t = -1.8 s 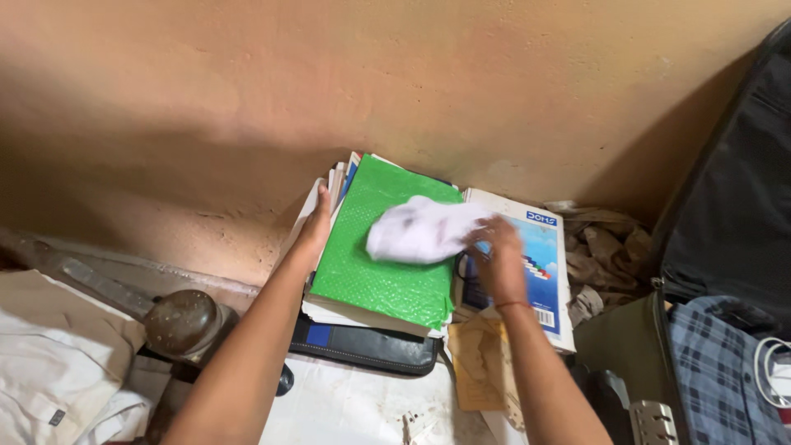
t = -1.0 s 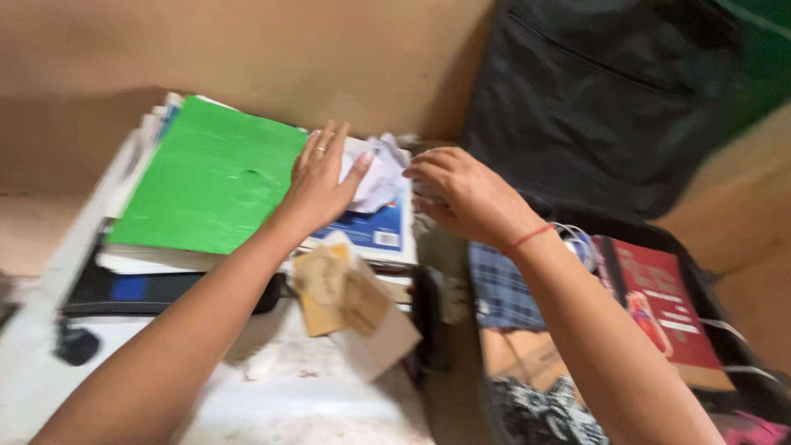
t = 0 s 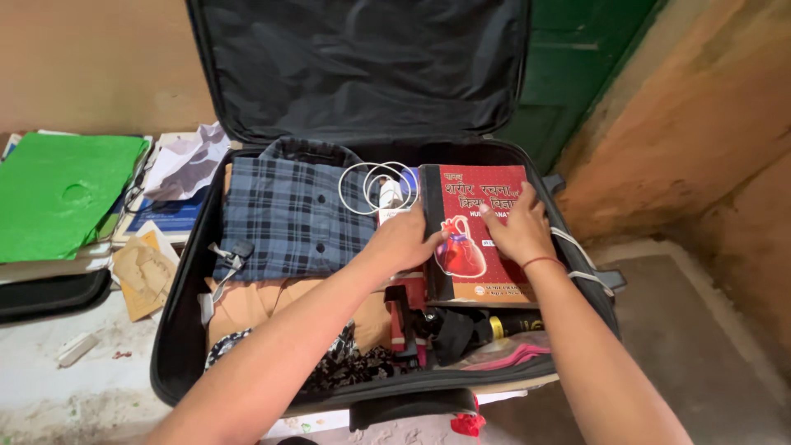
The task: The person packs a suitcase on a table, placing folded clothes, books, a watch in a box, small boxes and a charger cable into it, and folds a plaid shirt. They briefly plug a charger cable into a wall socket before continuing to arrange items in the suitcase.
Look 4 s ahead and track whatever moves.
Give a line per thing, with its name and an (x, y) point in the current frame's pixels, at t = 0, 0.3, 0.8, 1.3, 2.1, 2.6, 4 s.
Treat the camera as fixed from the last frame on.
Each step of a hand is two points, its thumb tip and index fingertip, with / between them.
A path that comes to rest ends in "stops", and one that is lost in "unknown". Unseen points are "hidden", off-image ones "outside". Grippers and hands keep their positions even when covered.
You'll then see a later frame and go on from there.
red anatomy textbook: (482, 235) (478, 240) (455, 246) (452, 243) (317, 171) (129, 215) (75, 183)
left hand: (447, 234)/(418, 203) (429, 226)/(413, 242) (414, 216)/(413, 216) (412, 200)/(420, 209) (237, 130)/(264, 133) (49, 207)/(55, 179) (49, 243)/(26, 211)
right hand: (482, 210)/(528, 182) (487, 214)/(530, 188) (498, 223)/(496, 230) (497, 215)/(492, 214) (382, 136)/(365, 143) (164, 181)/(165, 172) (117, 226)/(117, 208)

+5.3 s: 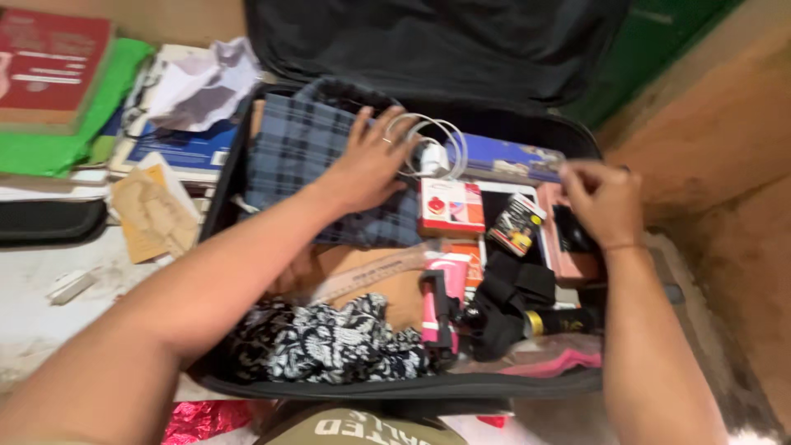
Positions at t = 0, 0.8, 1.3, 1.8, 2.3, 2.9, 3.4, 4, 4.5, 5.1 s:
blue pencil case: (501, 161) (498, 161) (492, 158) (501, 158) (448, 65) (22, 154) (107, 139) (113, 150) (126, 158) (130, 179)
left hand: (399, 182)/(418, 133) (410, 193)/(420, 150) (413, 190)/(420, 153) (413, 187)/(424, 152) (372, 109)/outside (32, 177)/outside (64, 157)/(62, 145) (19, 131)/(66, 169) (135, 210)/(126, 159) (125, 215)/(113, 148)
right hand: (564, 164)/(563, 163) (534, 183)/(543, 154) (508, 184)/(516, 164) (513, 181)/(526, 162) (484, 116)/(500, 87) (77, 145)/(52, 128) (145, 177)/(143, 172) (164, 181)/(164, 179) (146, 168)/(117, 140) (174, 190)/(132, 144)

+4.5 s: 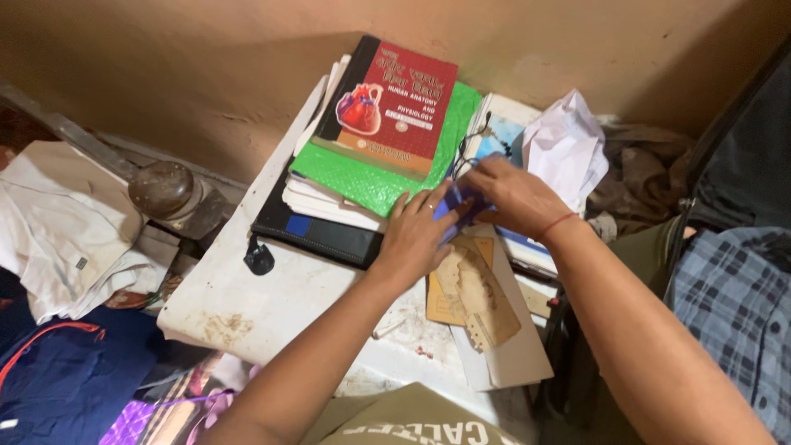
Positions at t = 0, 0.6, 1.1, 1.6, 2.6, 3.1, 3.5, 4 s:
blue pencil case: (460, 200) (462, 219) (469, 214) (474, 212) (479, 179) (478, 179) (468, 179) (468, 177)
left hand: (448, 250)/(466, 204) (444, 255)/(464, 194) (450, 247)/(461, 192) (468, 231)/(460, 193) (453, 229)/(446, 171) (446, 216)/(446, 171) (400, 154)/(408, 166) (394, 155)/(410, 170)
right hand: (479, 218)/(464, 183) (479, 238)/(461, 184) (480, 240)/(462, 185) (477, 233)/(463, 186) (487, 209)/(473, 183) (477, 204)/(479, 201) (486, 223)/(485, 221) (495, 221)/(494, 214)

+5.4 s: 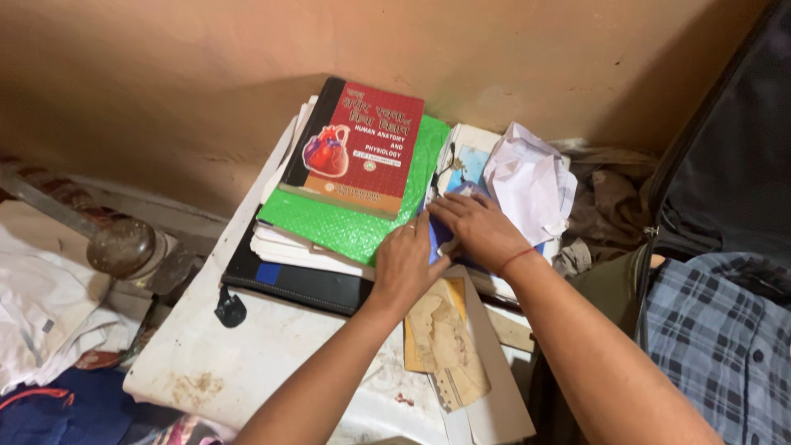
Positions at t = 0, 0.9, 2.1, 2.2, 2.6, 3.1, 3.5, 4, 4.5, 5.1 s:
crumpled white paper: (529, 183) (490, 185) (466, 197) stops
blue pencil case: (442, 225) (482, 123) (512, 140) stops
left hand: (446, 258)/(421, 210) (464, 159)/(471, 96) (494, 133)/(488, 96) (528, 146)/(532, 107) outside outside (754, 436)/outside outside outside outside
right hand: (448, 244)/(431, 202) (457, 245)/(463, 239) (514, 154)/(511, 145) (557, 145)/(551, 137) outside outside outside outside outside outside

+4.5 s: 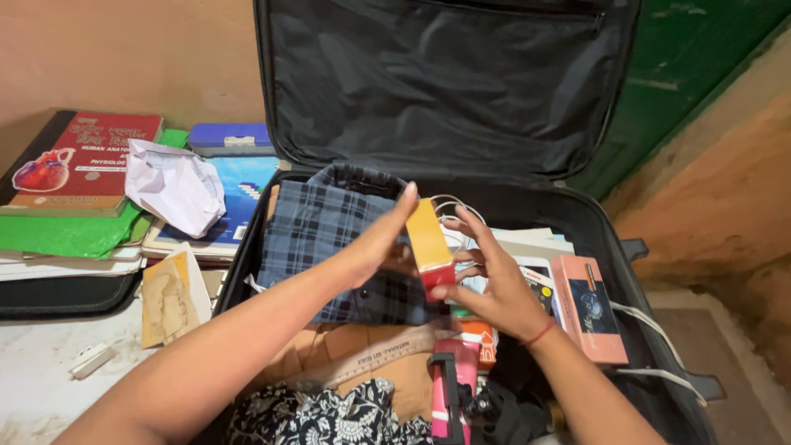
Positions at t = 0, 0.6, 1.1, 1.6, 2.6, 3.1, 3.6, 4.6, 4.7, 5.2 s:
small red and white box: (430, 247) (456, 235) (423, 325) (496, 208) (419, 258) (304, 112) (265, 181) (258, 160) stops
left hand: (412, 188)/(438, 223) (412, 187)/(442, 211) (442, 253)/(453, 289) (388, 175)/(402, 191) (415, 224)/(430, 237) (302, 133)/(271, 99) (257, 179)/(256, 179) (291, 180)/(221, 159) (290, 179)/(217, 158) (207, 65)/(203, 48)
right hand: (440, 292)/(460, 212) (522, 211)/(471, 218) (436, 287)/(430, 270) (516, 234)/(520, 196) (468, 243)/(452, 249) (476, 236)/(471, 231) (295, 276)/(289, 236) (374, 256)/(377, 225) (372, 255)/(376, 223) (419, 241)/(425, 213)

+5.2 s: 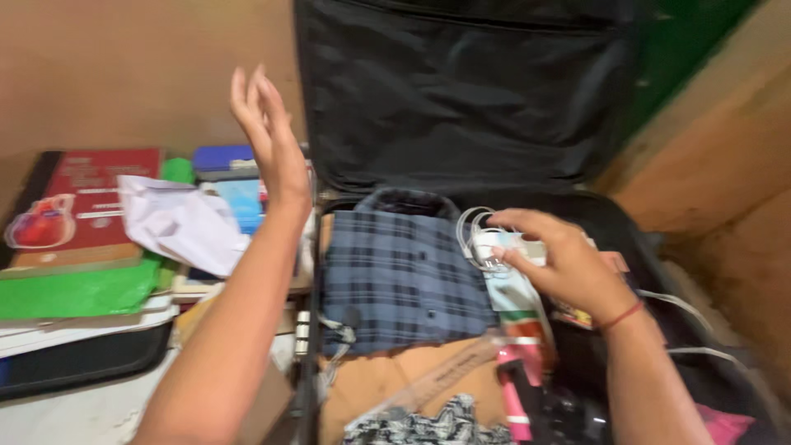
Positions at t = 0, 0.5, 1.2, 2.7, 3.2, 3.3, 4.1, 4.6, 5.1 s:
pink watch box lid: (613, 263) (591, 258) (578, 264) (706, 232) (688, 234) (684, 235) (655, 238) (666, 266) (679, 266)
white box with gold watch: hidden hidden hidden (482, 206) (491, 195) (499, 193) (538, 199) (538, 223) (468, 191)
left hand: (262, 95)/(243, 75) (509, 236)/(529, 189) (484, 230)/(494, 188) (445, 181)/(513, 208) (453, 176)/(503, 181) (462, 173)/(508, 179) (492, 180)/(551, 184) (457, 205)/(579, 225) (403, 195)/(522, 187)
right hand: (507, 257)/(504, 227) (590, 261)/(610, 252) (582, 266)/(602, 237) (730, 205)/(714, 189) unknown

